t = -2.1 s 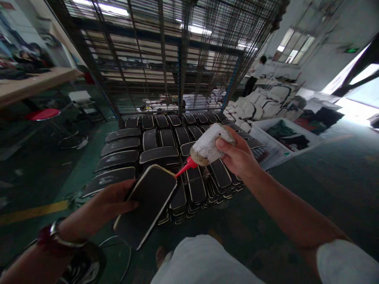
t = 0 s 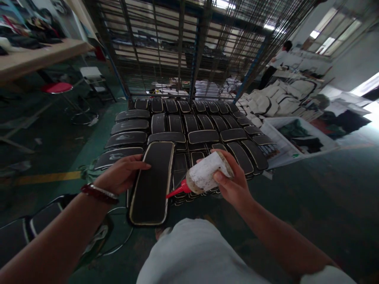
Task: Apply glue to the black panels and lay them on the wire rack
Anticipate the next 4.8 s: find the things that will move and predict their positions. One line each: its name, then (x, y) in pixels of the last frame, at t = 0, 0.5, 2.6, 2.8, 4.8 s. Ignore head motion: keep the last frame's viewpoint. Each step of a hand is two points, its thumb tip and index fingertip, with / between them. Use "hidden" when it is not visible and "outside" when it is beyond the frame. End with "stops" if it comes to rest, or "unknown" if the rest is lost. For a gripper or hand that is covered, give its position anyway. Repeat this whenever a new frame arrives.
white glue bottle with red nozzle: (205, 174) (200, 185) (301, 197) (302, 200) hidden
black panel with white edging: (152, 183) (149, 177) hidden hidden (201, 168)
left hand: (154, 169)/(158, 159) (145, 166)/(147, 157) unknown
right hand: (213, 173)/(213, 154) (207, 184)/(207, 166) (310, 203)/(303, 192) (310, 206)/(302, 195) unknown

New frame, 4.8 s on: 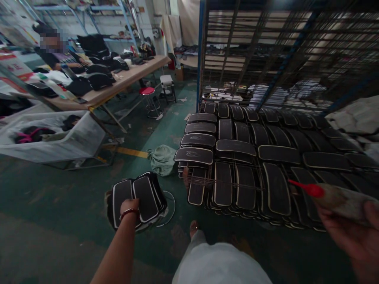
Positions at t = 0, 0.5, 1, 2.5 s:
white glue bottle with red nozzle: hidden (343, 180) outside outside
black panel with white edging: (145, 198) (166, 184) (265, 211) (273, 205)
left hand: (141, 194)/(136, 194) (160, 182)/(157, 175) (263, 199)/(255, 183) (278, 196)/(257, 175)

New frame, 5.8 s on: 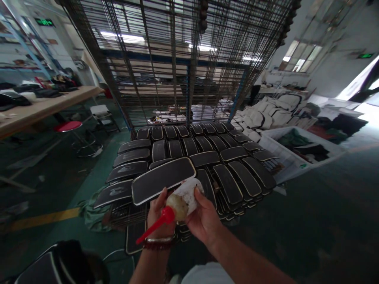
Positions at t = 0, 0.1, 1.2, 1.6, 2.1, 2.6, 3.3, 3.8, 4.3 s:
white glue bottle with red nozzle: (181, 202) (189, 198) (218, 163) (217, 167) (214, 179) (209, 202) (205, 215) (197, 179) (200, 182)
black panel with white edging: hidden (162, 185) (157, 226) (157, 228) (159, 231) (157, 226) (149, 213) (165, 227) (164, 229)
right hand: (196, 188)/(188, 185) (201, 183)/(191, 182) (226, 157)/(226, 150) (226, 159)/(225, 157) (223, 171)/(222, 166) (216, 196)/(215, 180) (213, 214)/(212, 194) (204, 171)/(205, 166) (205, 184)/(208, 166)

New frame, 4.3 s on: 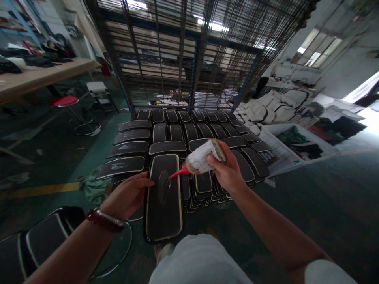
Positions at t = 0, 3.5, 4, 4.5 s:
white glue bottle with red nozzle: (201, 159) (232, 151) (230, 136) (230, 140)
black panel with white edging: (164, 197) (194, 169) stops
right hand: (206, 159)/(209, 145) (242, 141)/(242, 142) (242, 125)/(235, 127) (237, 132)/(232, 130)

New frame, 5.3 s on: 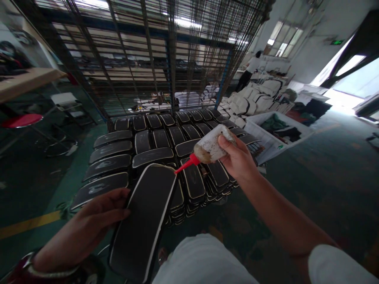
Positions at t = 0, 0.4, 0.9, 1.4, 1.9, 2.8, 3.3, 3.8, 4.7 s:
white glue bottle with red nozzle: (211, 146) (206, 151) (197, 171) (192, 189) (196, 179) (198, 173) (170, 198) (173, 193) (175, 203)
black panel with white edging: (144, 221) (142, 219) (140, 215) (135, 208) (129, 196) (129, 194) hidden hidden (126, 186)
left hand: (139, 212)/(135, 201) (140, 208)/(134, 194) (140, 202)/(136, 188) (129, 197)/(126, 185) (108, 201)/(102, 192) (110, 205)/(103, 198) unknown
right hand: (217, 137)/(216, 138) (211, 142)/(212, 142) (203, 164)/(203, 154) (201, 185)/(198, 165) (205, 178)/(206, 158) (205, 175)/(209, 156) (183, 183)/(176, 181) (183, 176)/(174, 178) (182, 185)/(180, 185)

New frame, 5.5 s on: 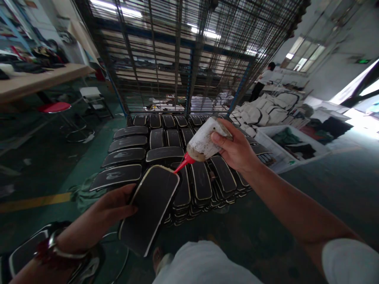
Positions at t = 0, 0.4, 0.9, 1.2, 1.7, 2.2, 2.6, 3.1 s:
white glue bottle with red nozzle: (205, 141) (209, 142) (210, 154) (209, 164) (206, 181) (208, 186) (194, 193) (189, 171)
black panel with white edging: (150, 210) (149, 207) (154, 207) (155, 207) (153, 205) (147, 195) (145, 188) (165, 199)
left hand: (146, 211)/(145, 195) (146, 205)/(151, 191) (152, 204)/(154, 188) (154, 200)/(156, 185) (150, 196)/(151, 183) (137, 190)/(136, 180) (136, 190)/(133, 180) (155, 196)/(156, 185)
right hand: (211, 134)/(210, 125) (216, 136)/(216, 130) (216, 146)/(216, 141) (215, 158)/(216, 149) (213, 179)/(211, 159) (216, 185)/(213, 163) (205, 180)/(202, 173) (192, 167)/(195, 156)

